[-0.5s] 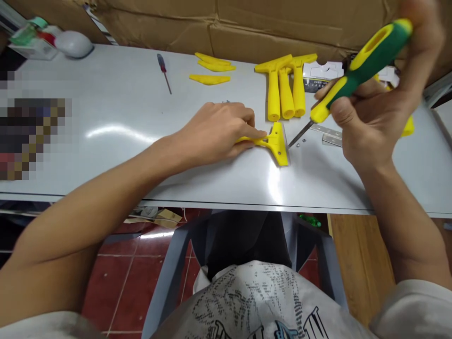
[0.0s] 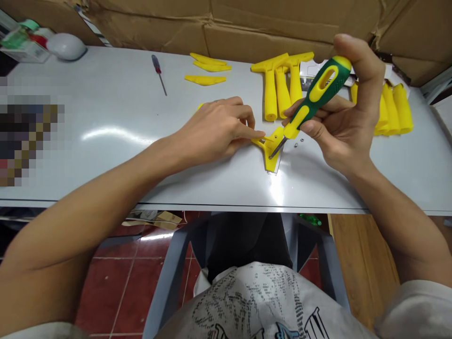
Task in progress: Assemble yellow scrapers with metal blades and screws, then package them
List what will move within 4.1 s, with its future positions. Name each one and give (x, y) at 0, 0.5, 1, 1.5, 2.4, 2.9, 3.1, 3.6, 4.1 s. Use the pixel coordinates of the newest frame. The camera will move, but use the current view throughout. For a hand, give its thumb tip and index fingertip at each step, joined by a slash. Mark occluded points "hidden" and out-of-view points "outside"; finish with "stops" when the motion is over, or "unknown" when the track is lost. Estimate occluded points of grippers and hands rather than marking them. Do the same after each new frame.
yellow scraper with metal blade: (256, 140) (256, 139) (256, 138) (256, 137) (257, 137) (259, 138) (264, 146) (257, 144) (258, 141)
green and yellow screwdriver: (312, 104) (314, 103) (311, 104) (311, 103) (297, 110) (328, 92) (332, 91) (345, 86) (314, 103)
left hand: (253, 133)/(265, 138) (254, 133)/(269, 137) (256, 134)/(268, 138) (256, 133)/(268, 139) (257, 130)/(268, 136) (256, 138)/(259, 140) (259, 145)/(258, 148) (259, 142)/(266, 144) (259, 136)/(266, 140)
right hand: (301, 134)/(323, 40) (307, 131)/(348, 41) (309, 139)/(351, 52) (311, 150)/(346, 63) (294, 155)/(321, 71) (298, 123)/(327, 72) unknown

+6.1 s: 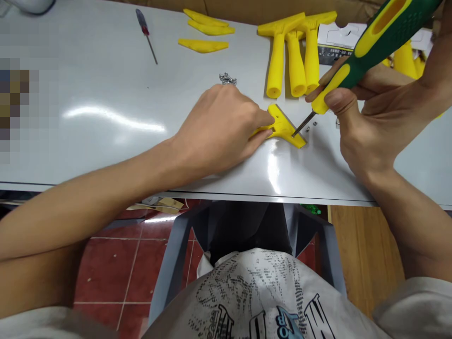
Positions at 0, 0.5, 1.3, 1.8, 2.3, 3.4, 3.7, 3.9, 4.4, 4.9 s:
yellow scraper with metal blade: (267, 130) (268, 130) (271, 131) (270, 131) (266, 128) (279, 123) (278, 124) (278, 125) (279, 125) (260, 103)
green and yellow screwdriver: (360, 62) (363, 64) (351, 98) (351, 85) stops
right hand: (327, 107)/(418, 5) (329, 100)/(367, 34) (342, 102)/(346, 70) (310, 123)/(304, 128) (307, 120)/(302, 127) (290, 105)/(307, 98) (293, 107)/(305, 86) (291, 116)/(312, 94) (290, 110)/(306, 91) (323, 121)/(316, 124)

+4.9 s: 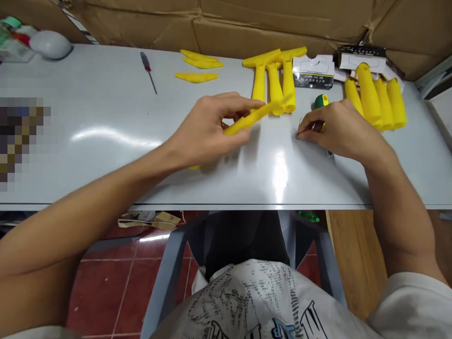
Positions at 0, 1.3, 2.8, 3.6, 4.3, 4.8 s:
yellow scraper with metal blade: (244, 122) (248, 131) (246, 128) (249, 134) (256, 149) (250, 141)
green and yellow screwdriver: (323, 107) (323, 107) (323, 107) (323, 114) (323, 118) (327, 116)
small metal screw fastener: (297, 137) (274, 128) (271, 132) hidden hidden hidden
left hand: (249, 126)/(266, 114) (265, 144)/(254, 144) (258, 144)/(252, 145) (269, 143)/(251, 148) (253, 147)/(248, 147) (262, 143)/(252, 140)
right hand: (305, 133)/(299, 136) (275, 129)/(273, 131) (276, 130)/(267, 136) (262, 145)/(270, 118) (306, 114)/(314, 91) (270, 146)/(259, 140)

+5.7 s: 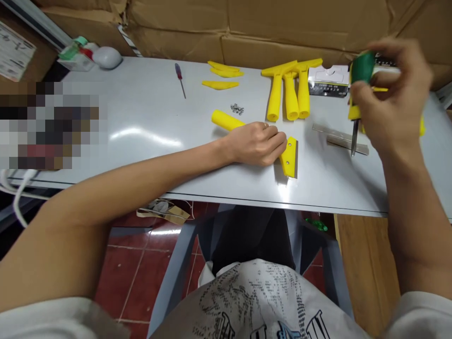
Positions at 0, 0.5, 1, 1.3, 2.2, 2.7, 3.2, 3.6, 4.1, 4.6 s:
green and yellow screwdriver: (359, 92) (339, 89) (340, 88) (333, 87) (342, 102) (336, 98) (338, 95) (330, 95) (340, 98) (331, 90)
left hand: (278, 139)/(273, 143) (279, 139)/(270, 152) (278, 139)/(270, 152) (279, 139)/(271, 152) (279, 141)/(269, 149) (280, 144)/(271, 149) stops
right hand: (347, 93)/(352, 55) (322, 89)/(382, 26) (328, 91)/(395, 22) (336, 101)/(373, 28) (372, 88)/(379, 20) (385, 76)/(381, 38) (378, 87)/(382, 32) (364, 91)/(381, 34) (393, 73)/(368, 14) (338, 120)/(392, 21)

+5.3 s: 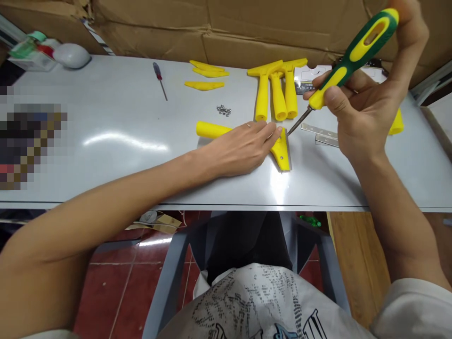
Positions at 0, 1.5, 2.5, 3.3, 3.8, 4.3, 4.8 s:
yellow scraper with metal blade: (264, 144) (259, 140) (269, 150) (261, 145) (261, 144) (266, 151) (271, 158)
green and yellow screwdriver: (342, 73) (304, 100) (355, 71) (322, 92) (317, 94) (317, 92) (327, 89)
left hand: (265, 144)/(277, 134) (257, 140)/(254, 137) (252, 156)/(268, 151) (248, 145)/(262, 145) (248, 142)/(265, 145) (256, 150)/(268, 151) (271, 160)/(264, 165)
right hand: (332, 103)/(401, 3) (308, 109)/(352, 39) (330, 121)/(393, 31) (319, 129)/(349, 43) (326, 148)/(342, 36) (320, 132)/(336, 39) (315, 109)/(350, 39)

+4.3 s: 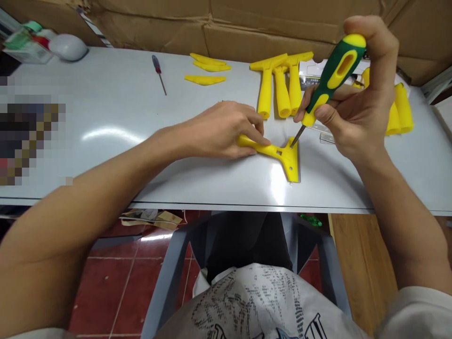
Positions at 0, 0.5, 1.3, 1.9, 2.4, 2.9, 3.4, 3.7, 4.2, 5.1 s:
yellow scraper with metal blade: (268, 150) (274, 157) (262, 143) (263, 142) (263, 145) (273, 151) (280, 160) (275, 161) (270, 148) (263, 144)
green and yellow screwdriver: (328, 87) (337, 84) (327, 90) (319, 89) (319, 96) (333, 85) (379, 56) (329, 110) (315, 137) (315, 137)
left hand: (258, 149)/(270, 150) (273, 160)/(266, 164) (255, 140)/(261, 140) (261, 138)/(263, 141) (264, 143)/(267, 144) (265, 149)/(268, 147) (271, 160)/(282, 150) (267, 163)/(281, 151) (262, 150)/(274, 141) (257, 147)/(268, 141)
right hand: (328, 130)/(349, 27) (322, 106)/(363, 29) (326, 117)/(376, 27) (313, 118)/(352, 25) (305, 124)/(330, 42) (314, 105)/(353, 25) (369, 73)/outside (307, 109)/(324, 85) (344, 86)/(361, 71) (355, 83)/(370, 68)

